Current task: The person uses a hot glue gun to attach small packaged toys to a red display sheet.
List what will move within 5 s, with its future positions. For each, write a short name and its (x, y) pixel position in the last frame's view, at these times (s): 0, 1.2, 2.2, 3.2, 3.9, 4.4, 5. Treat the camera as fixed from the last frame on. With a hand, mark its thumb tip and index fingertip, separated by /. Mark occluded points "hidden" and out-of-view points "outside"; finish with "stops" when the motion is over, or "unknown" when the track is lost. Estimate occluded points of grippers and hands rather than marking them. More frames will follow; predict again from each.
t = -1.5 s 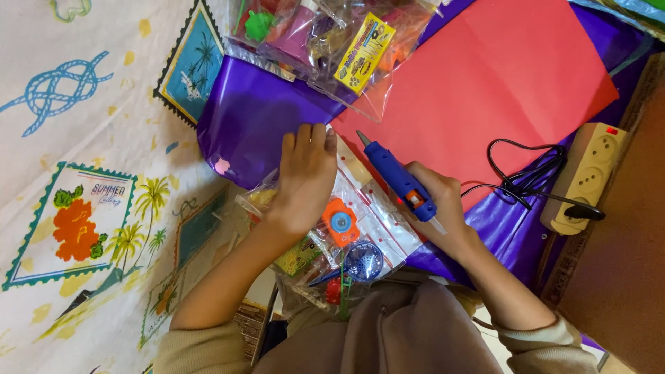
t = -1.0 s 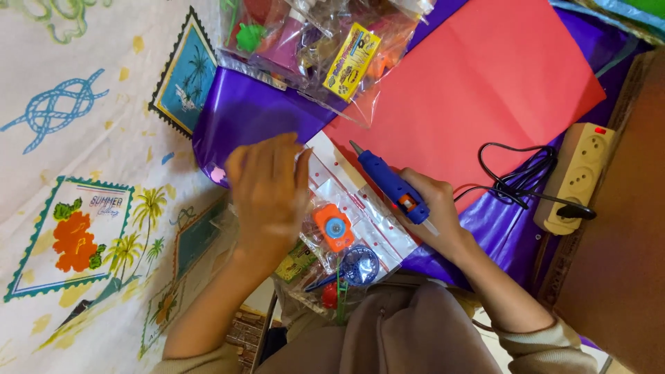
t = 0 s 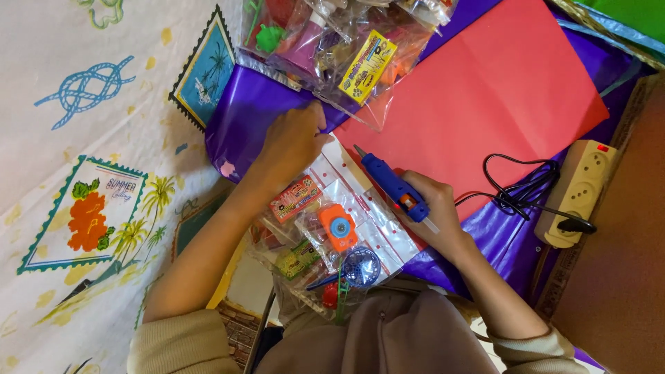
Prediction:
blue hot glue gun: (395, 186) (395, 185) (400, 175) (378, 170) stops
left hand: (326, 137)/(320, 130) (319, 129)/(320, 135) (356, 163)/(339, 163) (342, 135)/(335, 162) stops
right hand: (381, 198)/(395, 192) (383, 197)/(397, 191) (396, 192)/(402, 187) (373, 191)/(384, 167) (371, 194)/(385, 170) (374, 193)/(387, 173) (377, 192)/(386, 174)

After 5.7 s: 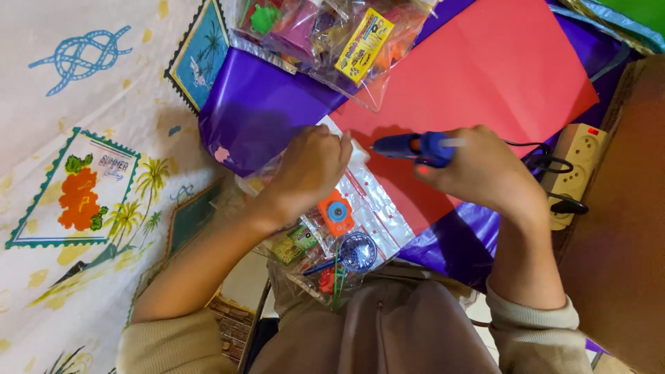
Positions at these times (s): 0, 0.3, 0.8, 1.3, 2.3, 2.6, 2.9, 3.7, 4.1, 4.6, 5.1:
blue hot glue gun: (414, 148) (431, 152) (383, 170) (375, 178) (376, 173) (379, 171) stops
left hand: (351, 137)/(332, 157) (330, 131)/(324, 134) (322, 131)/(320, 128) (323, 143)/(317, 135) (323, 134)/(324, 139) (325, 135)/(326, 141) (327, 133)/(327, 141) (334, 137)/(326, 135) stops
right hand: (422, 177)/(442, 173) (440, 177)/(447, 172) (368, 193)/(379, 175) (363, 193)/(372, 189) (354, 180)/(363, 178) (359, 178)/(362, 180) (363, 176)/(360, 175) (364, 176)/(358, 168) stops

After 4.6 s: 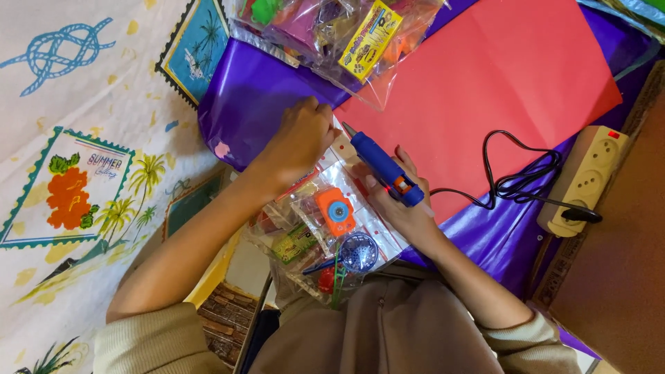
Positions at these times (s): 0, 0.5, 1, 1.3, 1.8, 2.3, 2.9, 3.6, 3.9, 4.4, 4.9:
blue hot glue gun: (387, 168) (386, 168) (385, 168) (384, 168) (385, 169) (413, 164) (412, 182) (392, 182) (389, 178) stops
left hand: (336, 130)/(327, 126) (339, 132)/(327, 124) (339, 133)/(326, 122) (338, 135)/(329, 131) (336, 130)/(329, 131) (346, 154)/(332, 139) (354, 173)/(340, 155) (348, 139)/(344, 153) (347, 137)/(343, 150) (348, 142)/(345, 152) (347, 147)/(345, 149)
right hand: (368, 174)/(361, 165) (368, 174)/(363, 166) (367, 174)/(361, 164) (369, 174)/(361, 165) (368, 175)/(363, 168) (395, 176)/(395, 148) (401, 195)/(405, 204) (389, 202)/(393, 191) (384, 200)/(391, 188) (381, 199)/(390, 184) (380, 200)/(390, 182)

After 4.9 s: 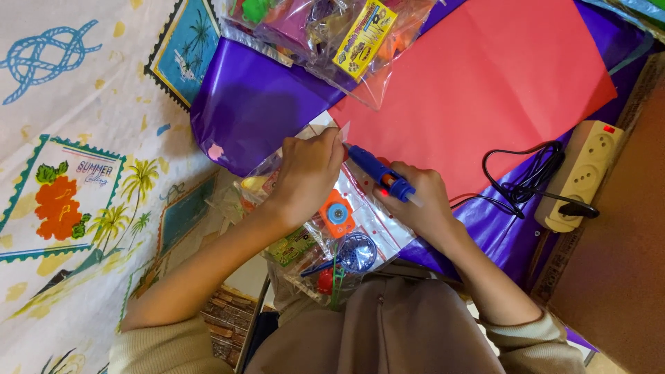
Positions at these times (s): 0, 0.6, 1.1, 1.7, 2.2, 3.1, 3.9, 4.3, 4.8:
blue hot glue gun: (381, 173) (381, 175) (383, 179) (386, 180) (413, 165) (395, 164) stops
left hand: (342, 143)/(340, 144) (341, 144)/(340, 144) (340, 143)/(338, 146) (345, 140)/(343, 152) (364, 186)/(350, 157) (335, 135)/(331, 137) (335, 140)/(333, 131) (337, 142)/(334, 130) (339, 146)/(335, 130)
right hand: (377, 195)/(386, 176) (378, 200)/(386, 177) (377, 202)/(386, 179) (382, 204)/(392, 181) (406, 188)/(414, 180) (401, 183)/(409, 165) stops

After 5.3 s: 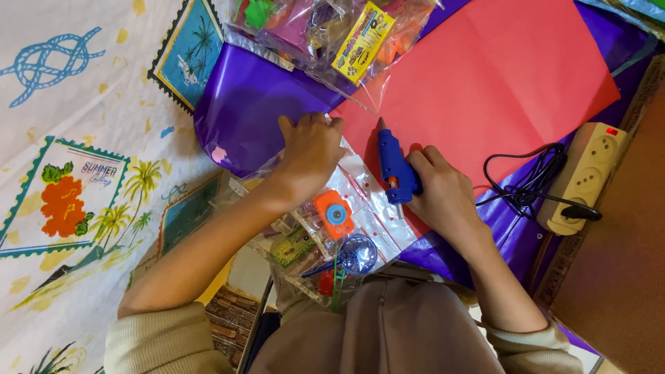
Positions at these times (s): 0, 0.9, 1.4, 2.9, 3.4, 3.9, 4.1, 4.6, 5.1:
blue hot glue gun: (396, 166) (405, 172) (399, 174) (392, 195) (390, 194) (389, 194) (389, 195) (391, 198) (393, 201)
left hand: (344, 150)/(337, 133) (342, 150)/(335, 136) (350, 155)/(336, 132) (342, 164)/(346, 146) (344, 161)/(347, 143) (345, 161)/(348, 146) stops
right hand: (399, 183)/(408, 166) (403, 194)/(415, 174) (401, 195)/(409, 176) (385, 209)/(397, 194) (386, 208)/(397, 190) (388, 204)/(395, 190) (391, 206)/(398, 191) (389, 208)/(398, 193) (389, 215)/(400, 197)

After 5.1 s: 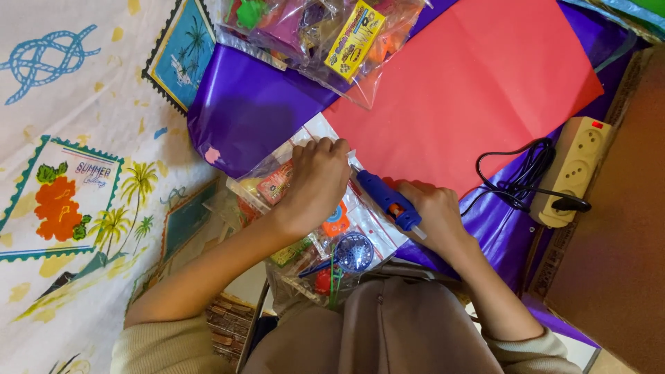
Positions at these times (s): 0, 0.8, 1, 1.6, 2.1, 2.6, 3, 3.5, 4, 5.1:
blue hot glue gun: (389, 199) (394, 199) (398, 197) (400, 197) (401, 199) (401, 199) (402, 200) (402, 200) (402, 201) (395, 207)
left hand: (345, 161)/(343, 151) (348, 156)/(343, 152) (350, 160)/(344, 156) (345, 175)/(350, 163) (335, 181)/(350, 158) (338, 157)/(337, 150) (327, 165)/(341, 148) (330, 157)/(341, 152) (334, 156)/(343, 156) (345, 173)/(345, 161)
right hand: (385, 214)/(395, 195) (388, 214)/(394, 192) (393, 214)/(398, 189) (398, 213)/(399, 190) (404, 209)/(400, 190) (401, 208)/(400, 195) (398, 207)/(404, 202) (397, 208)/(403, 202) (397, 208)/(403, 201) (392, 216)/(395, 201)

